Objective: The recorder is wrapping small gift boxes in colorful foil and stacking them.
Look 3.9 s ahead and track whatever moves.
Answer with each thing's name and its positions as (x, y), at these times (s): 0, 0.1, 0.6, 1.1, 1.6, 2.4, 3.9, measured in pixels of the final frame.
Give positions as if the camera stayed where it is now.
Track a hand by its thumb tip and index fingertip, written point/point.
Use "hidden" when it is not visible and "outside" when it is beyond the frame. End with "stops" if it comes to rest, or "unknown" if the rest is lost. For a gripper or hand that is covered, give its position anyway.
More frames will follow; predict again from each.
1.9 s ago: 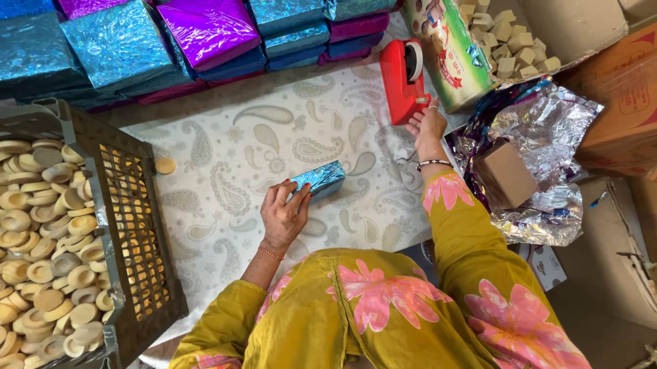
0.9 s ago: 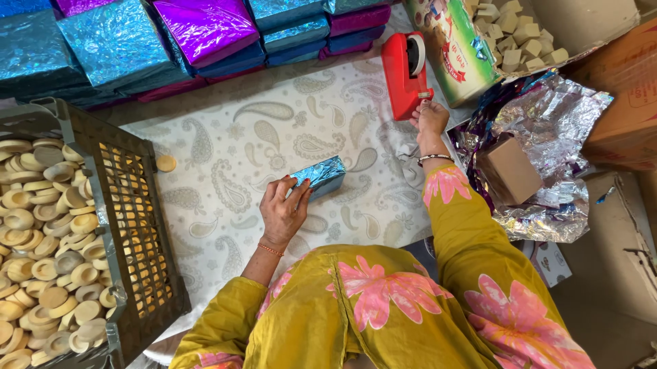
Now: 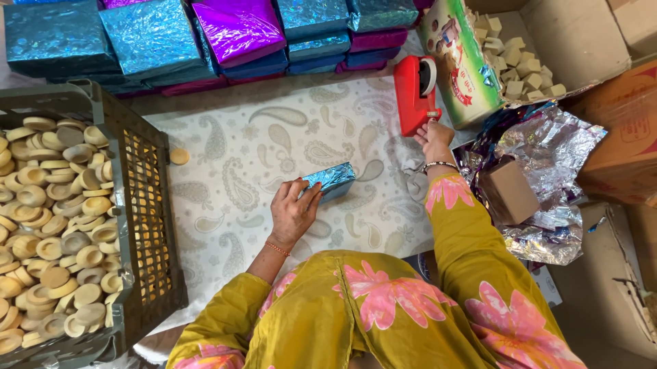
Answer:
left hand: (319, 193)/(319, 184) (319, 194)/(319, 184) (319, 194)/(319, 185) (318, 194)/(318, 185) (320, 201)/(320, 193) (322, 209)/(326, 201) (314, 205)/(316, 195)
right hand: (429, 119)/(428, 120) (430, 119)/(427, 120) (432, 120)/(430, 123) (396, 134)/(395, 137) (339, 186)/(339, 192) (337, 200)/(342, 209) (343, 203)/(337, 178)

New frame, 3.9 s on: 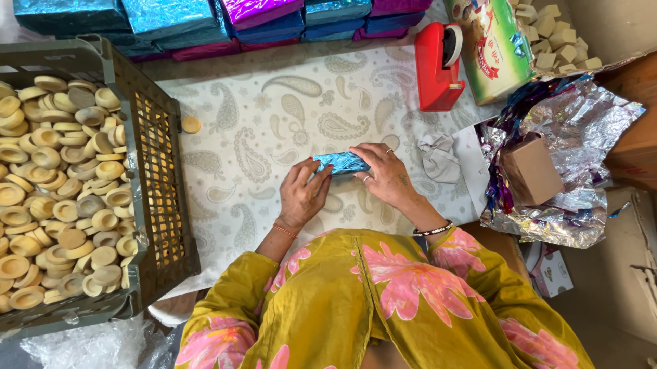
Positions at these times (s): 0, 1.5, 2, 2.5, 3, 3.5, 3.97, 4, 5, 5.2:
small blue foil-wrapped gift box: (342, 164) (344, 163) (345, 164) (344, 170) (353, 177) (357, 174) (354, 168) stops
left hand: (327, 176)/(330, 166) (315, 176)/(308, 163) (316, 172)/(314, 165) (322, 178)/(331, 161) (340, 185)/(338, 170) (347, 184)/(346, 169) (338, 176)/(335, 154) (337, 174)/(335, 153) (342, 183)/(340, 166) (340, 182)/(339, 167)
right hand: (357, 176)/(352, 149) (372, 166)/(374, 153) (373, 167)/(373, 155) (367, 176)/(360, 171) (368, 179)/(362, 171) (358, 200)/(361, 158) (368, 185)/(355, 153) stops

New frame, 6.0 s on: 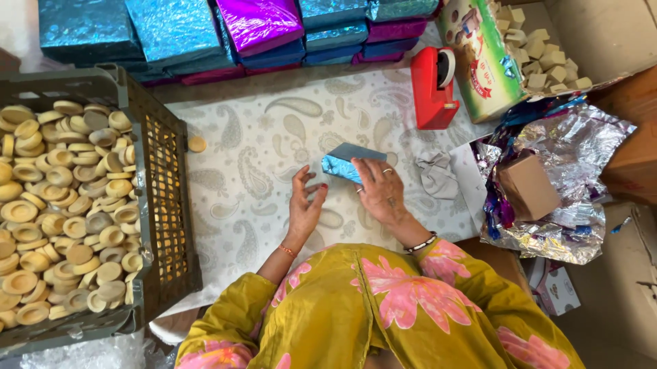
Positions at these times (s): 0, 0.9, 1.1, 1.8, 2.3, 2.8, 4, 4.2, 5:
small blue foil-wrapped gift box: (351, 164) (340, 178) (341, 177) (342, 176) (330, 182) (332, 182) (315, 155) (322, 170) (329, 172)
left hand: (324, 190)/(307, 167) (323, 189)/(309, 174) (326, 187)/(314, 171) (330, 195)/(327, 181) (330, 202)/(314, 191) (322, 200)/(315, 187) (262, 181)/(251, 167) (283, 185)/(267, 151) (326, 188)/(310, 167)
right hand: (359, 183)/(355, 159) (338, 214)/(339, 179) (343, 213)/(346, 176) (343, 208)/(354, 171) (342, 210)/(343, 185) (363, 192)/(363, 181) (349, 152)/(339, 161) (351, 167)/(340, 180) (349, 169)/(351, 157)

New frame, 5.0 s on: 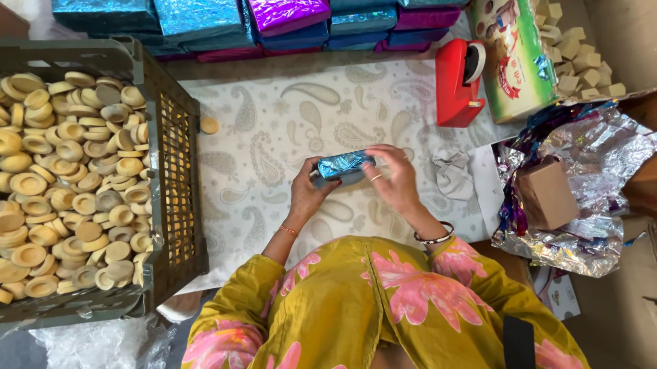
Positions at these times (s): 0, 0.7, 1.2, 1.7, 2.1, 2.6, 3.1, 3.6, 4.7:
left hand: (339, 183)/(324, 160) (322, 176)/(325, 168) (326, 184)/(325, 172) (325, 183)/(325, 170) stops
right hand: (365, 166)/(368, 153) (356, 177)/(355, 163) (357, 177)/(356, 163) (447, 123)/(448, 116) (482, 98)/(483, 97) (472, 96)/(473, 97) (477, 100)/(476, 96) (472, 107)/(478, 105) (480, 107)/(472, 114)

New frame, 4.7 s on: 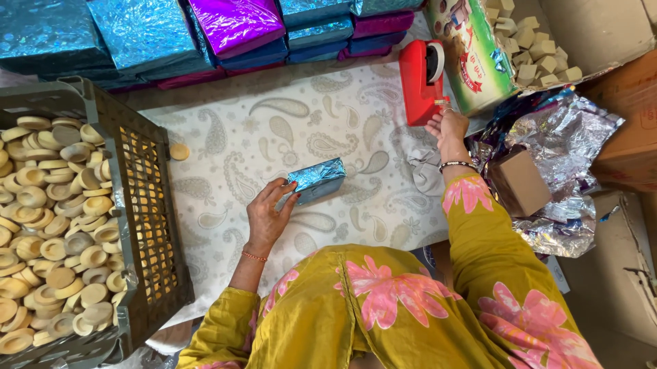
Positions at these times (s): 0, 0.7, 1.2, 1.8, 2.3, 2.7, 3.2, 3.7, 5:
small blue foil-wrapped gift box: (316, 179) (317, 181) (317, 180) (320, 179) (337, 179) (339, 180) (340, 181) (339, 183) (314, 179)
left hand: (297, 195)/(293, 184) (298, 197)/(293, 186) (300, 199)/(295, 189) (305, 200)/(300, 191) (326, 205)/(319, 197) (327, 209)/(321, 199) (329, 211)/(323, 201) (329, 213)/(321, 202) (295, 195)/(288, 181)
right hand: (447, 103)/(440, 109) (438, 108)/(436, 110) (437, 107)/(435, 108) (428, 112)/(426, 114) (346, 182)/(343, 186) (335, 197)/(334, 202) (334, 204)/(333, 207) (332, 205)/(340, 212) (354, 197)/(353, 192)

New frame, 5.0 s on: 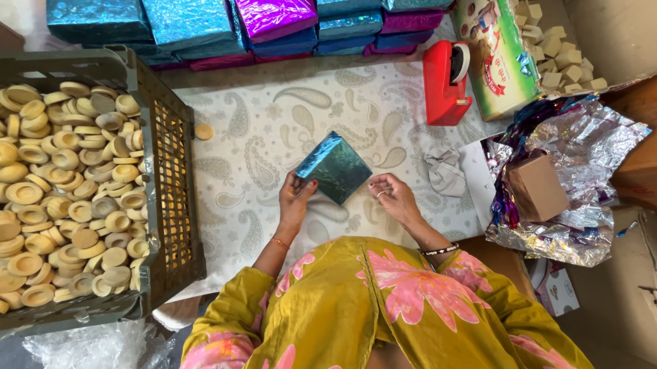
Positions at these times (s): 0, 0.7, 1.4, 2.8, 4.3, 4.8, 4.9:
small blue foil-wrapped gift box: (334, 168) (334, 166) (295, 160) outside outside stops
light blue foil-wrapped gift box: (189, 19) (189, 19) (189, 19) (189, 19) (189, 19) outside outside
left hand: (314, 182)/(308, 168) (286, 176)/(300, 175) (290, 171)/(287, 169) outside (230, 40)/(161, 13) (221, 31)/outside (221, 30)/outside
right hand: (371, 190)/(370, 186) (350, 188)/(359, 163) (346, 194)/(352, 166) (350, 194)/(352, 177) stops

